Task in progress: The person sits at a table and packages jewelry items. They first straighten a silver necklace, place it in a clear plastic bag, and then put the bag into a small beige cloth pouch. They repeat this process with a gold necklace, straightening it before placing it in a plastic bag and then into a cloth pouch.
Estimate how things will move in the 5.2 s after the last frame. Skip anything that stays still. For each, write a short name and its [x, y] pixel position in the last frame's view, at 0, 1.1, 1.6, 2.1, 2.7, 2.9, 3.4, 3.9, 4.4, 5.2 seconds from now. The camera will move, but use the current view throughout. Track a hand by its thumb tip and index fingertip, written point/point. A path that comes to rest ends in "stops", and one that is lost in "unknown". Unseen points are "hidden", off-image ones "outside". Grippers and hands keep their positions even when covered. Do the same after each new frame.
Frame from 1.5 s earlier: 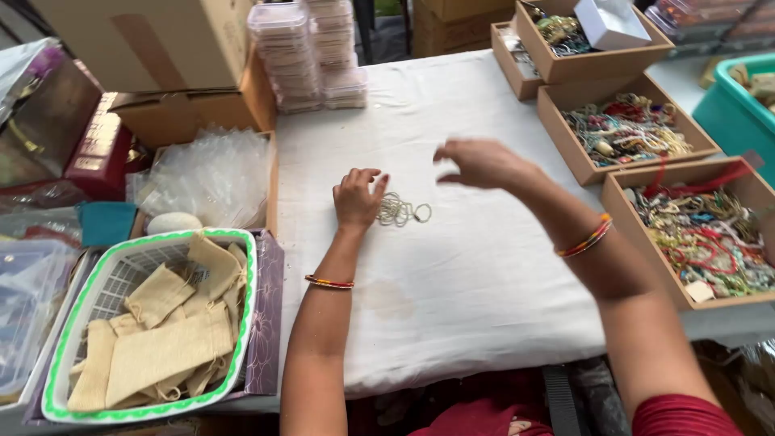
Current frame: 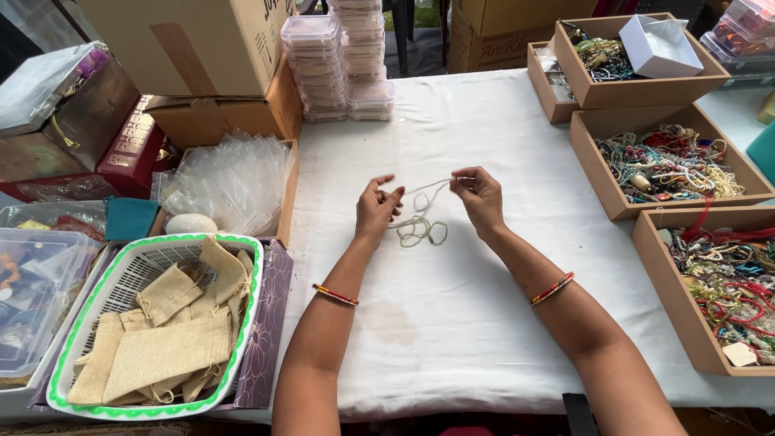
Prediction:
silver beaded necklace: [419, 218] [413, 213] [433, 196] [423, 185] [433, 198] [434, 198] [439, 195] [432, 196] [438, 195] [425, 199]
left hand: [406, 190]/[400, 186] [407, 217]/[413, 202] [406, 192]/[399, 197] [360, 170]/[364, 176] [384, 199]/[379, 203] [385, 201]/[376, 197] [384, 198]/[376, 198] [383, 194]/[372, 197] [382, 195]/[375, 192] [380, 199]/[374, 191]
right hand: [454, 179]/[454, 177] [420, 223]/[419, 221] [486, 158]/[493, 149] [474, 180]/[478, 177] [489, 189]/[487, 185] [486, 186]/[483, 174] [388, 222]/[392, 186] [483, 189]/[494, 163] [386, 230]/[388, 193] [459, 190]/[468, 188]

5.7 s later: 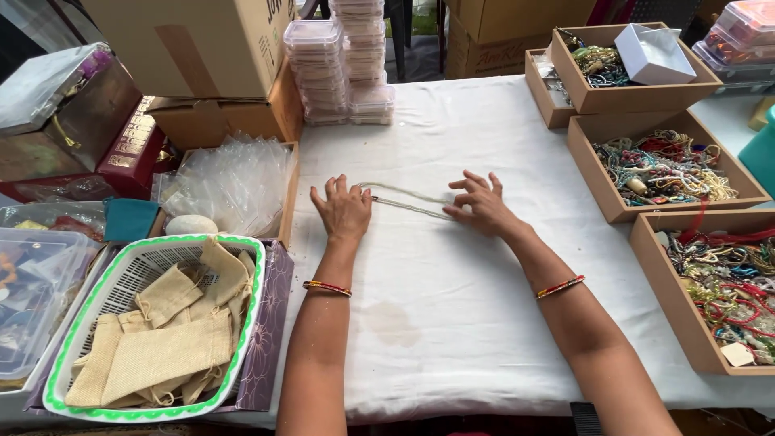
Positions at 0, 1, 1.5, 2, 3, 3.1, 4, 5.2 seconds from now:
silver beaded necklace: [408, 201] [409, 195] [420, 203] [417, 206] [429, 200] [426, 198] [420, 198] [404, 209]
left hand: [370, 190]/[360, 193] [368, 202]/[363, 181] [367, 201]/[365, 199] [358, 207]/[359, 207] [375, 206]/[371, 202] [376, 207]/[373, 206] [369, 201]/[370, 199] [382, 197]/[386, 192]
right hand: [444, 217]/[456, 220] [438, 210]/[440, 183] [461, 183]/[473, 192] [464, 204]/[466, 204] [481, 185]/[477, 183] [477, 187]/[475, 187] [478, 194]/[491, 169] [431, 196]/[425, 192]

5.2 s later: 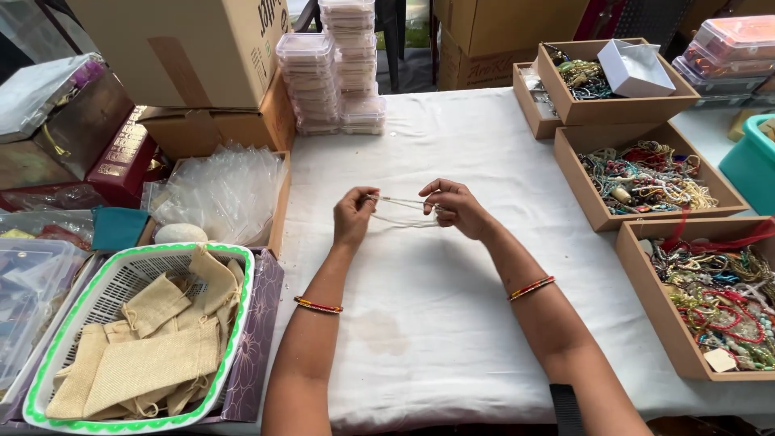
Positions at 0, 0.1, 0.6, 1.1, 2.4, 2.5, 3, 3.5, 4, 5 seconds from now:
silver beaded necklace: [402, 212] [400, 206] [421, 205] [409, 210] [423, 209] [420, 209] [421, 210] [415, 215] [416, 212] [421, 215]
left hand: [380, 199]/[384, 195] [364, 191]/[369, 184] [378, 207]/[374, 206] [376, 211]/[368, 208] [382, 208]/[374, 203] [395, 220]/[387, 206] [424, 224]/[418, 226] [377, 196]/[378, 207] [418, 203]/[421, 202] [412, 196]/[416, 205]
right hand: [429, 199]/[423, 195] [427, 211]/[426, 199] [468, 191]/[468, 191] [452, 196]/[440, 182] [440, 211]/[434, 200] [438, 216]/[430, 214] [429, 209]/[433, 202] [454, 191]/[453, 189] [411, 224]/[404, 207] [435, 186]/[436, 168]

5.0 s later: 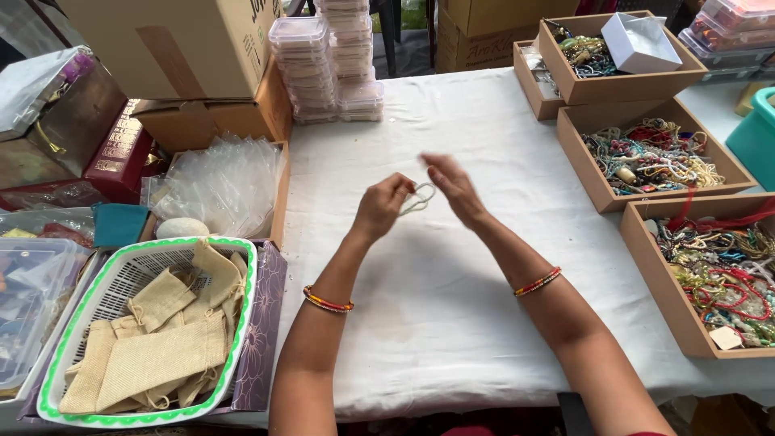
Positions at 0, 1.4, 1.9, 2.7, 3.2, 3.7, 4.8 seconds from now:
silver beaded necklace: [415, 199] [414, 207] [409, 191] [396, 189] [404, 201] [397, 195] [399, 188]
left hand: [406, 180]/[410, 189] [404, 173]/[407, 189] [385, 159]/[398, 173] [381, 170]/[397, 164] [393, 182]/[406, 199] [400, 196]/[397, 185] [403, 193]/[401, 184]
right hand: [428, 169]/[430, 151] [415, 178]/[405, 167] [419, 178]/[423, 180] [401, 197]/[405, 192] [414, 185]/[418, 183] [404, 201]/[403, 200] [407, 206]/[408, 202]

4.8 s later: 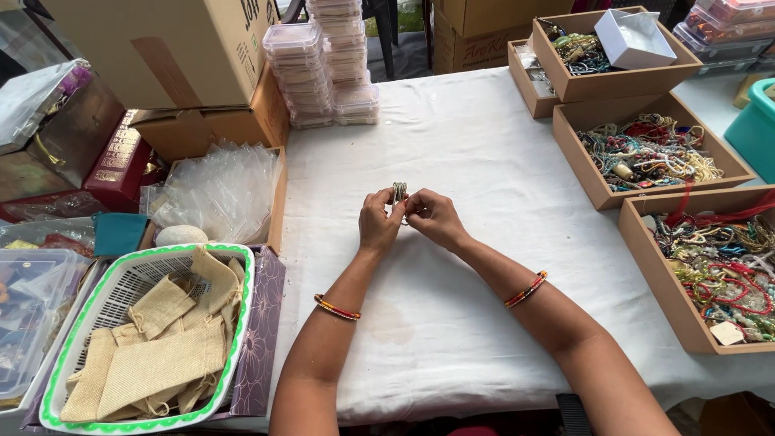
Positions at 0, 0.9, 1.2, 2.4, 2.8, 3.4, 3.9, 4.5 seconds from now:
silver beaded necklace: [400, 196] [408, 207] [406, 204] [408, 207] [416, 211] [414, 214] [381, 208] [391, 203]
left hand: [404, 201]/[402, 192] [408, 212]/[414, 211] [410, 206]/[410, 206] [411, 203]/[405, 200] [412, 203]/[411, 200] [418, 208]/[410, 203] [382, 203]/[378, 202] [391, 197]/[387, 195]
right hand: [408, 214]/[409, 211] [417, 213]/[401, 196] [411, 210]/[400, 196] [417, 212]/[404, 198] [419, 207]/[406, 187] [427, 209]/[415, 199] [385, 204]/[375, 195] [397, 198]/[388, 191]

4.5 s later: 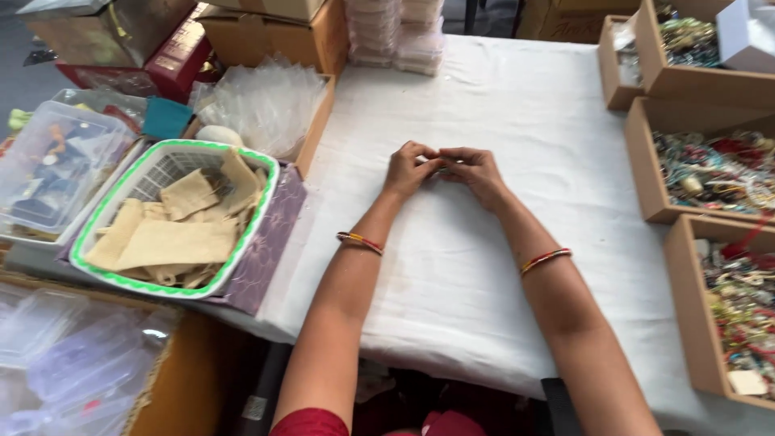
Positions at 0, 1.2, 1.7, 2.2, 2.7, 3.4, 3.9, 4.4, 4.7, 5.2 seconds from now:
silver beaded necklace: [438, 166] [454, 173] [457, 173] [462, 169] [445, 168] [455, 170] [459, 173] [453, 177] [460, 178] [455, 173]
small clear plastic bag: hidden hidden [325, 37] [429, 150] [439, 152] [444, 156] [439, 149] [457, 159] [458, 154] [454, 152]
left hand: [441, 160]/[437, 158] [293, 113]/[291, 108] [349, 46]/[346, 47] [453, 166]/[441, 154] [444, 168]/[443, 161] [454, 180]/[452, 175] [442, 166]/[450, 164] [460, 192]/[457, 163] [461, 183]/[467, 162] [456, 182]/[466, 159]
right hand: [446, 162]/[439, 154] [458, 168]/[450, 160] [462, 167]/[454, 161] [472, 169]/[454, 160] [481, 167]/[459, 156] [458, 172]/[465, 167] [462, 176]/[462, 176] [454, 182]/[450, 180] [462, 175]/[463, 171] [459, 177]/[464, 172]

